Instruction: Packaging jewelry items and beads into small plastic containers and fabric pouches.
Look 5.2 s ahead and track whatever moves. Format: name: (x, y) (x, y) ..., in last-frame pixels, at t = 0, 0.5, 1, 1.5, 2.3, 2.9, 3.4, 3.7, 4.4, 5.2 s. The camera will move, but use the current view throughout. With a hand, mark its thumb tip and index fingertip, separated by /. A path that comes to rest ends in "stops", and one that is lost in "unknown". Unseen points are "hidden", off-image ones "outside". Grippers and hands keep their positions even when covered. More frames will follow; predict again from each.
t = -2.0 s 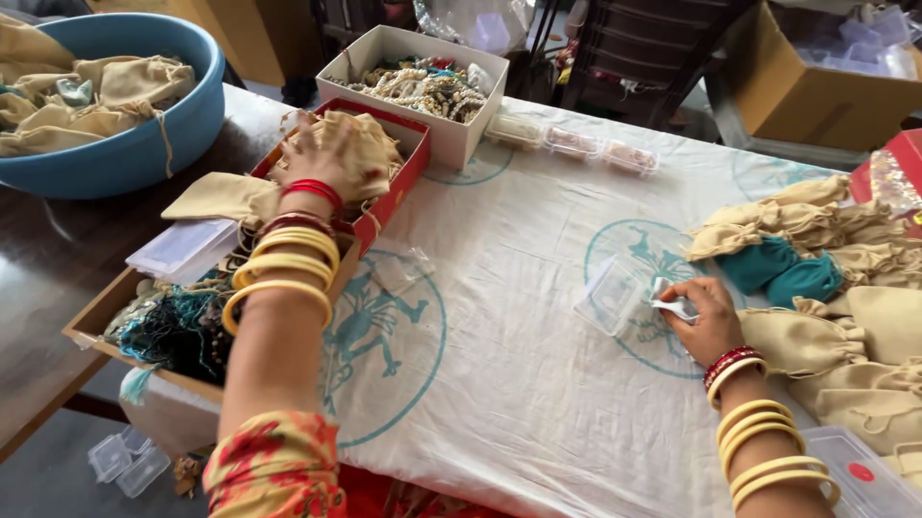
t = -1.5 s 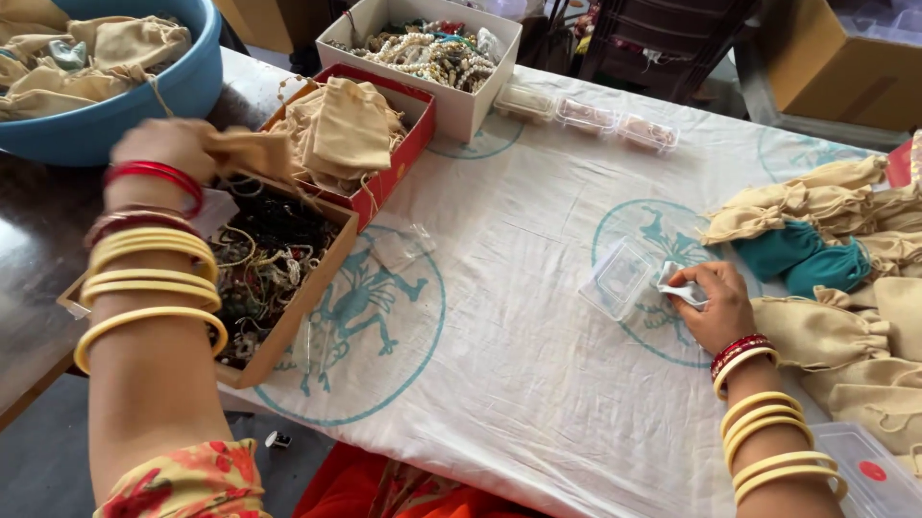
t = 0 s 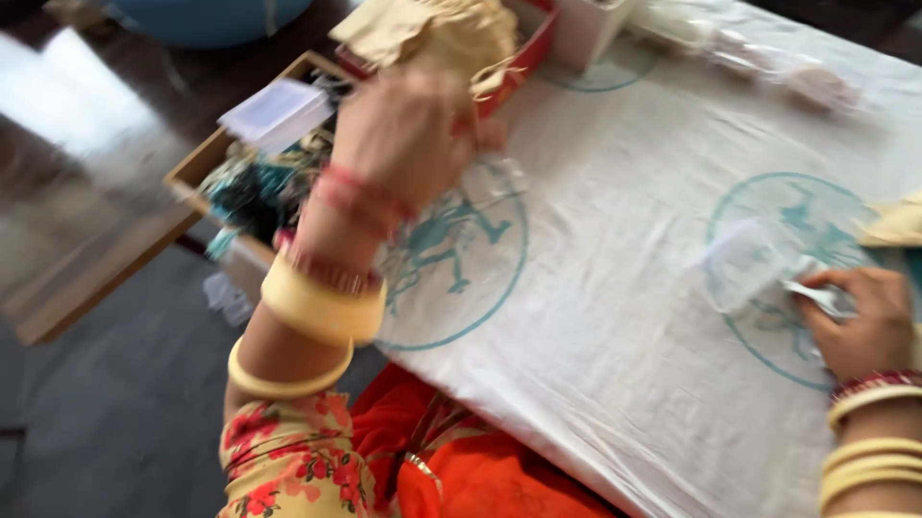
clear plastic container with red sticker: (746, 263) (746, 263) (746, 263) (746, 263) (748, 314) (748, 305) (753, 302) (734, 296) (746, 292) (761, 285)
small white wiping cloth: (821, 294) (811, 305) (807, 304) (814, 315) (759, 317) (795, 310) (798, 310) (731, 312) (719, 318) (761, 299)
left hand: (494, 131)/(457, 118) (393, 259)/(405, 224) (512, 171)/(505, 165) (576, 200)/(568, 168) (722, 353)/(776, 255) (713, 348)/(765, 230) (714, 343)/(772, 242) (722, 335)/(772, 234) (721, 337)/(764, 276) (752, 313)/(764, 278)
right hand: (802, 301)/(816, 295) (796, 313)/(807, 304) (789, 310)/(806, 294) (794, 321)/(811, 308) (768, 331)/(761, 303) (793, 315)/(786, 290) (788, 309)/(793, 291) (727, 307)/(740, 290) (743, 314)/(742, 290) (784, 313)/(768, 281)

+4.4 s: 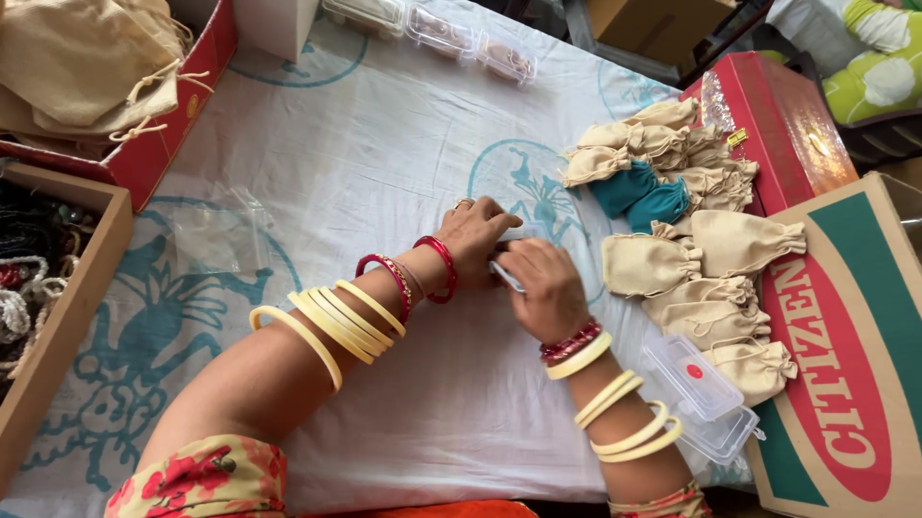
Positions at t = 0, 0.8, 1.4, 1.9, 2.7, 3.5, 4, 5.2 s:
clear plastic container with red sticker: (516, 242) (525, 232) (531, 241) (532, 260) (528, 255) (512, 251) (525, 256) (528, 254)
small white wiping cloth: (506, 273) (530, 246) (561, 239) (582, 236) (527, 288) (515, 266) (569, 259) (564, 266)
left hand: (508, 284)/(519, 219) (523, 256)/(521, 221) (512, 229)/(515, 216) (511, 244)/(514, 227) (507, 297)/(529, 207) (496, 303)/(524, 189) (501, 299)/(526, 189) (502, 295)/(525, 218)
right hand: (521, 263)/(515, 243) (548, 251)/(531, 230) (575, 231)/(577, 222) (581, 242)/(583, 234) (534, 282)/(532, 269) (511, 265)/(502, 256) (564, 261)/(564, 252) (576, 272)/(566, 260)

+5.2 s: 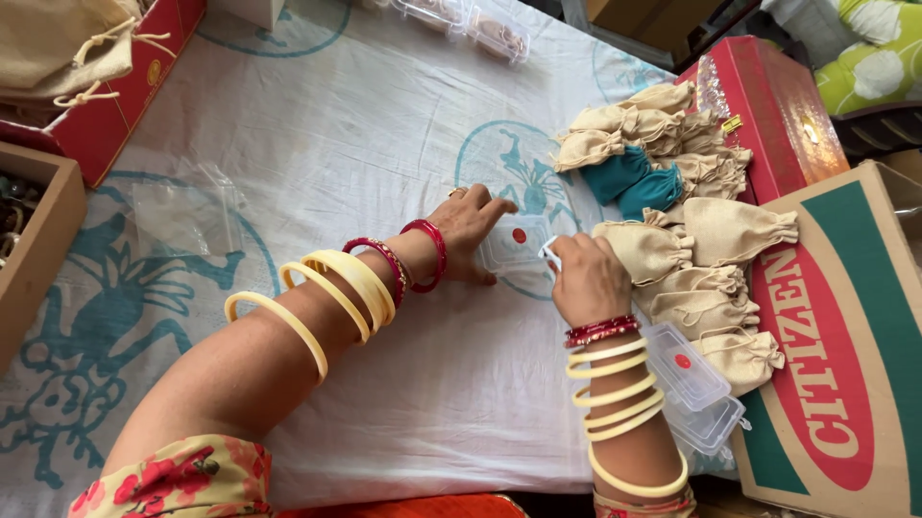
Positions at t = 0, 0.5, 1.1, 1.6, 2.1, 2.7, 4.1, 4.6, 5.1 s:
clear plastic container with red sticker: (516, 242) (535, 235) (540, 230) (540, 232) (538, 224) (551, 211) (532, 249) (534, 218) (531, 246)
small white wiping cloth: (552, 255) (580, 240) (586, 247) (587, 251) (589, 254) (514, 260) (547, 236) (526, 257) (506, 277)
left hand: (489, 283)/(514, 205) (511, 262)/(516, 242) (516, 237)/(516, 219) (526, 243)/(513, 202) (536, 233)/(536, 200) (507, 206)/(537, 182) (529, 228)/(540, 203) (529, 223)/(532, 197) (535, 231)/(519, 215)
right hand: (564, 261)/(555, 249) (601, 226)/(596, 211) (553, 240)/(561, 213) (561, 240)/(565, 235) (572, 229)/(585, 214) (513, 256)/(521, 242) (539, 236)/(546, 227) (511, 268)/(502, 260) (522, 255)/(528, 248)

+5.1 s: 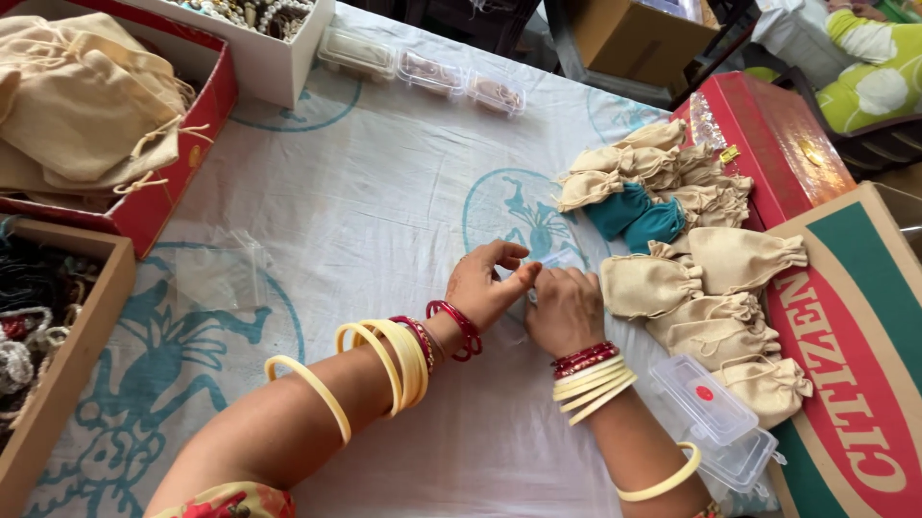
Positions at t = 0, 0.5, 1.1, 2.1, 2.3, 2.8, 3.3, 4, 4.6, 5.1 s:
clear plastic container with red sticker: (536, 281) (524, 269) (537, 272) (557, 279) (557, 287) (531, 271) (524, 262) (513, 245) (526, 269) (517, 274)
small white wiping cloth: (515, 311) (498, 331) (515, 307) (510, 333) (487, 350) (504, 368) (612, 277) (598, 285) stops
small filled beige drawstring pouch: (648, 283) (648, 283) (648, 283) (648, 283) (648, 283) (648, 283) (648, 283) (646, 268) (661, 265) (534, 283)
left hand: (537, 266)/(522, 252) (515, 245)/(505, 248) (534, 257)/(511, 255) (548, 283)/(529, 277) (557, 289)/(532, 277) (529, 255)/(505, 246) (514, 266)/(504, 226) (529, 315)/(511, 289) (531, 276)/(535, 269) (523, 255)/(516, 249)
right hand: (530, 290)/(535, 283) (494, 332)/(490, 329) (518, 327)/(506, 327) (512, 331)/(509, 318) (485, 338)/(477, 306) (502, 377)/(496, 371) (600, 272)/(604, 263) (663, 256)/(683, 242) (679, 266)/(704, 259) (536, 300)/(539, 281)

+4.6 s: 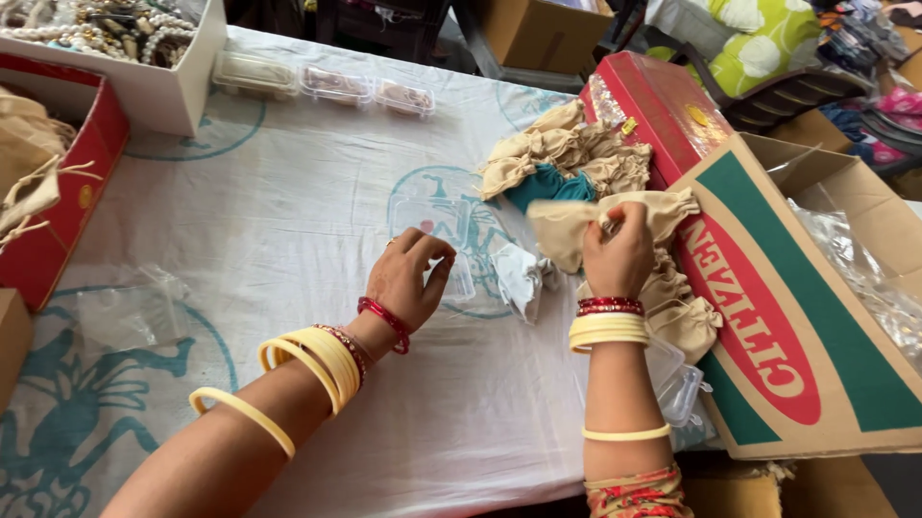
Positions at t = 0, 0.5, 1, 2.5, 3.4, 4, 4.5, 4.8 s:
clear plastic container with red sticker: (439, 256) (431, 262) (429, 278) (417, 297) (438, 291) (428, 295) (423, 296) (421, 275)
small filled beige drawstring pouch: (566, 230) (423, 271) (420, 293) (399, 300) (426, 289) (419, 279) (417, 287) (415, 290)
left hand: (446, 261)/(448, 255) (432, 242)/(426, 237) (435, 328)/(438, 281) (431, 277)/(418, 270) (437, 297)/(428, 276) (444, 300)/(433, 249) (439, 314)/(446, 221) (414, 224)/(369, 184)
right hand: (588, 229)/(608, 219) (451, 285)/(446, 265) (460, 309)/(450, 278) (435, 286)/(427, 275) (472, 302)/(481, 290) (445, 305)/(449, 289) (453, 285)/(446, 278) (457, 289)/(450, 279)

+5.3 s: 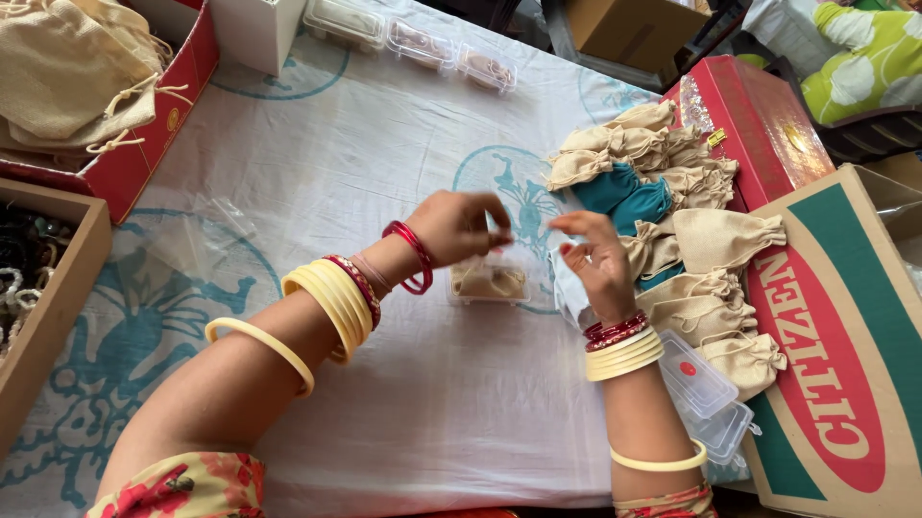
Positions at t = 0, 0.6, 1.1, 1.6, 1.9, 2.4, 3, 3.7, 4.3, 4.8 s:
clear plastic container with red sticker: (488, 276) (495, 281) (503, 283) (425, 149) (511, 243) (510, 236) (504, 212) (532, 76) (498, 59) (495, 58)
small filled beige drawstring pouch: (488, 281) (495, 285) (502, 287) (426, 152) (513, 246) (508, 238) (498, 215) (527, 78) (493, 63) (492, 64)
left hand: (507, 239)/(499, 232) (467, 311)/(485, 257) (469, 308)/(493, 256) (405, 165)/(411, 146) (486, 252)/(491, 222) (459, 183)/(440, 170) (465, 199)/(450, 174) (474, 218)/(462, 202) stops
right hand: (568, 241)/(562, 226) (511, 313)/(510, 255) (509, 312)/(508, 251) (520, 284)/(528, 234) (515, 277)/(542, 215) (510, 269)/(511, 231) (504, 242)/(525, 183) (521, 98)/(542, 55) (495, 86)/(511, 39) (507, 95)/(505, 35)

